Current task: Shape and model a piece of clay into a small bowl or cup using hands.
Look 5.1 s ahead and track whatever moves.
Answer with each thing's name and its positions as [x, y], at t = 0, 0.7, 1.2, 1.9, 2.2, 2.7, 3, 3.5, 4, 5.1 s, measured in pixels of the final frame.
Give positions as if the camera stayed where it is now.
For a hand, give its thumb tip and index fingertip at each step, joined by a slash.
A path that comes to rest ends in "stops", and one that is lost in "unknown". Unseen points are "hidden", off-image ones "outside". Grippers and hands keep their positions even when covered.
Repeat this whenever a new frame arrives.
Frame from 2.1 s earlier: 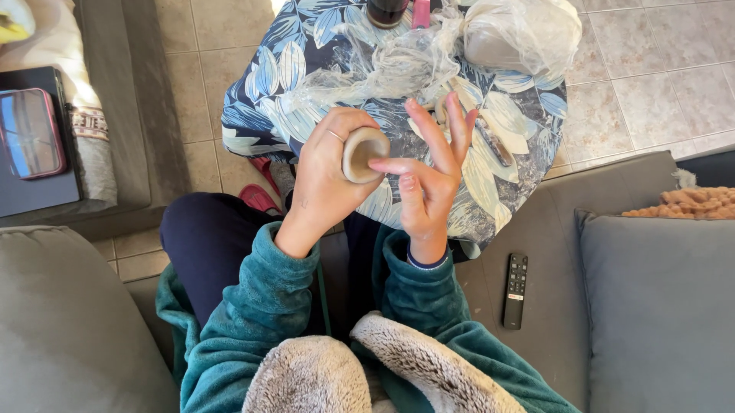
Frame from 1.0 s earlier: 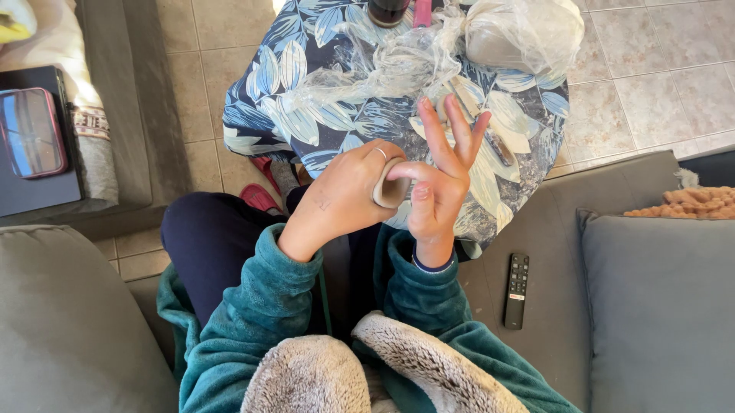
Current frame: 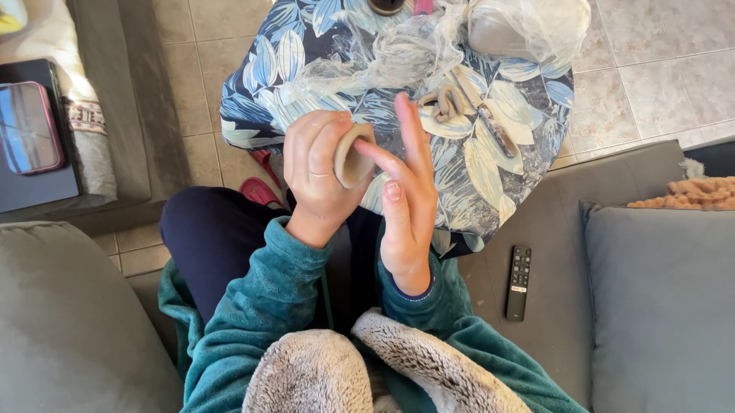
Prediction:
small clay cup: [353, 156] [352, 159] [373, 168] [403, 175] [390, 160] [379, 158] [395, 167] [416, 179] [379, 152] [406, 170]
left hand: [369, 132]/[344, 120] [366, 146]/[349, 119] [390, 167]/[386, 141] [403, 174]/[411, 141] [395, 151]/[396, 121] [387, 152]/[380, 121] [407, 164]/[410, 138] [430, 175]/[430, 149] [386, 143]/[382, 115] [412, 174]/[417, 148]
right hand: [396, 181]/[361, 146] [368, 202]/[344, 178] [413, 180]/[376, 161] [411, 190]/[400, 177] [410, 199]/[388, 189] [420, 173]/[376, 159] [442, 166]/[396, 158] [459, 191]/[411, 173] [414, 194]/[364, 174] [475, 211]/[393, 166]

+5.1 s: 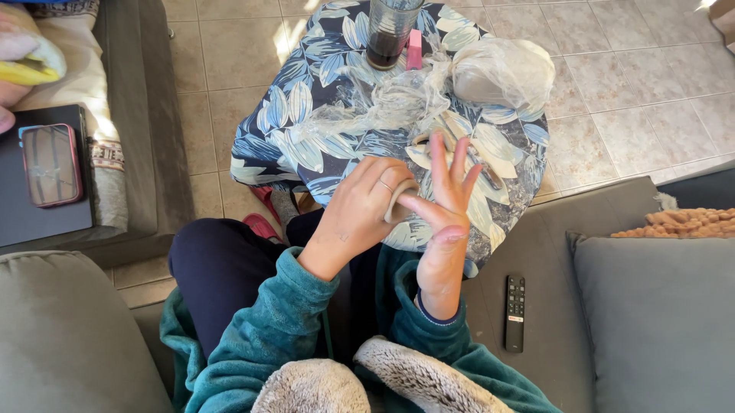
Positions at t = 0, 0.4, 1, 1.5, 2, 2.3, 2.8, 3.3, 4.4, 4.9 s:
small clay cup: [399, 201] [361, 180] [390, 194] [373, 180] [375, 187] [391, 195] [368, 182] [399, 202] [395, 195] [370, 183]
left hand: [404, 204]/[408, 181] [368, 175]/[359, 148] [401, 195]/[402, 167] [379, 181]/[378, 155] [388, 186]/[387, 164] [400, 194]/[400, 168] [389, 186]/[373, 155] [410, 202]/[413, 180] [404, 194]/[407, 172] [382, 177]/[376, 153]
right hand: [459, 233]/[387, 198] [425, 217]/[352, 196] [463, 212]/[393, 185] [401, 219]/[358, 195] [442, 181]/[428, 127] [441, 191]/[393, 177] [408, 191]/[367, 175] [441, 193]/[430, 147] [421, 211]/[385, 191] [424, 189]/[370, 167]

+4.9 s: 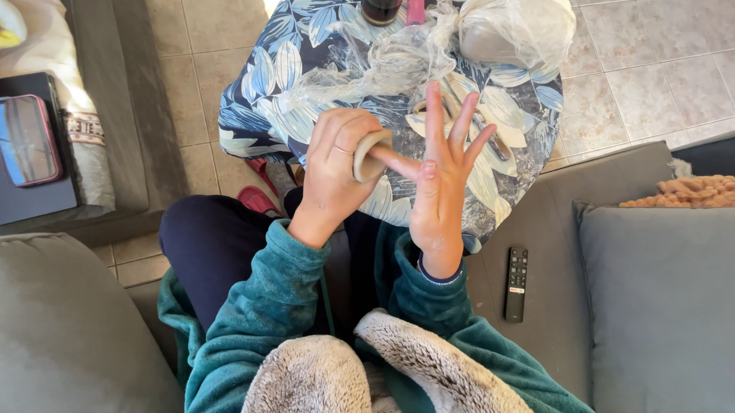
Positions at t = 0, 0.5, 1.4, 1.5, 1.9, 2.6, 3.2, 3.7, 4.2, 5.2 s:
small clay cup: [371, 156] [390, 168] [353, 139] [355, 143] [364, 158] [387, 134] [394, 151] [394, 135] stops
left hand: [385, 149]/[378, 122] [401, 164]/[402, 140] [392, 160]/[367, 118] [395, 165]/[370, 121] [403, 166]/[370, 132] [394, 163]/[396, 116] [382, 181]/[374, 165] [382, 173]/[376, 158] [387, 170]/[384, 152] [386, 165]/[380, 151]
right hand: [432, 164]/[372, 139] [411, 186]/[375, 170] [491, 163]/[423, 136] [463, 159]/[405, 116] [455, 171]/[388, 143] [408, 132]/[400, 95] [491, 147]/[480, 104] [714, 233]/[706, 151] outside outside

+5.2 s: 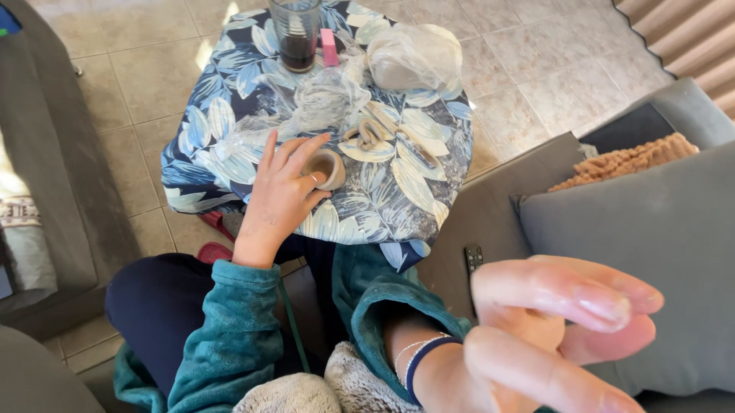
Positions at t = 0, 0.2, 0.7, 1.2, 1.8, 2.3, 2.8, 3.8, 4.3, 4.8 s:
small clay cup: [325, 170] [325, 170] [325, 170] [325, 170] [325, 170] [325, 170] [324, 180] [293, 204] [310, 209] [311, 200]
left hand: [326, 199]/[318, 187] [322, 200]/[315, 188] [325, 197]/[318, 185] [327, 197]/[320, 183] [327, 199]/[319, 186] [327, 203]/[322, 187] [335, 209]/[303, 135] [260, 171]/[284, 171] [283, 170]/[311, 161] [282, 174]/[304, 163]
right hand: [605, 372]/[616, 347] [608, 372]/[630, 322] [571, 340]/[585, 299] [566, 342]/[562, 315] [583, 372]/[600, 332] [597, 337]/[632, 330] [349, 167]/[354, 151] [305, 208]/[285, 192] [312, 211]/[297, 202] [329, 194]/[307, 161]

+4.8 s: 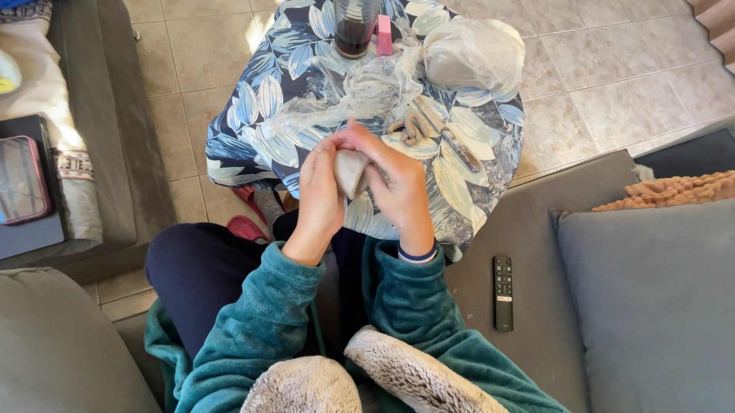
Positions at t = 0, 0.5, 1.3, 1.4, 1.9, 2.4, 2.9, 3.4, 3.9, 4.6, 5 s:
small clay cup: [350, 172] [327, 167] [331, 166] [335, 167] [348, 167] [358, 173] [344, 174] [270, 146] [290, 163] [323, 156] [358, 139]
left hand: [325, 143]/[347, 136] [292, 129]/[308, 135] [304, 130]/[312, 128] [309, 137]/[303, 116] [307, 138]/[317, 115] [342, 144]/[346, 144] [324, 148]/[323, 150] [219, 116]/[241, 126] [208, 132]/[264, 145] [284, 135]/[293, 106] [304, 120]/[332, 105]
right hand: [369, 169]/[353, 131] [344, 183]/[346, 123] [340, 168]/[367, 103] [340, 168]/[352, 111] [366, 166]/[358, 138] [369, 163]/[373, 130] [352, 174]/[367, 128] [321, 189]/[319, 162] [306, 209]/[305, 167] [363, 168]/[326, 169] [367, 155]/[359, 158]

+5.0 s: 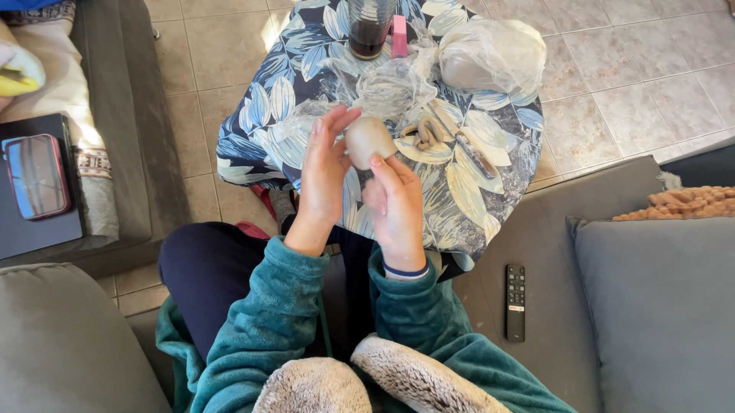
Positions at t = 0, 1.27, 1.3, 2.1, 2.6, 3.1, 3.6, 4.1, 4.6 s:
small clay cup: [369, 142] [301, 170] [300, 168] [278, 161] [279, 162] [282, 163] [306, 161] [318, 179] [297, 184]
left hand: [315, 123]/[343, 107] [261, 146]/[288, 149] [262, 142]/[287, 147] [245, 131]/[258, 139] [247, 132]/[261, 139] [252, 133]/[264, 140] [260, 129]/[290, 134] [290, 157]/[298, 155] [269, 150]/[281, 158]
right hand: [377, 159]/[370, 161] [336, 195]/[318, 194] [337, 194]/[315, 183] [442, 204]/[432, 208] [437, 214]/[429, 207] [407, 180]/[406, 183] [392, 163]/[390, 156] [385, 188]/[339, 184] [335, 211]/[320, 189]

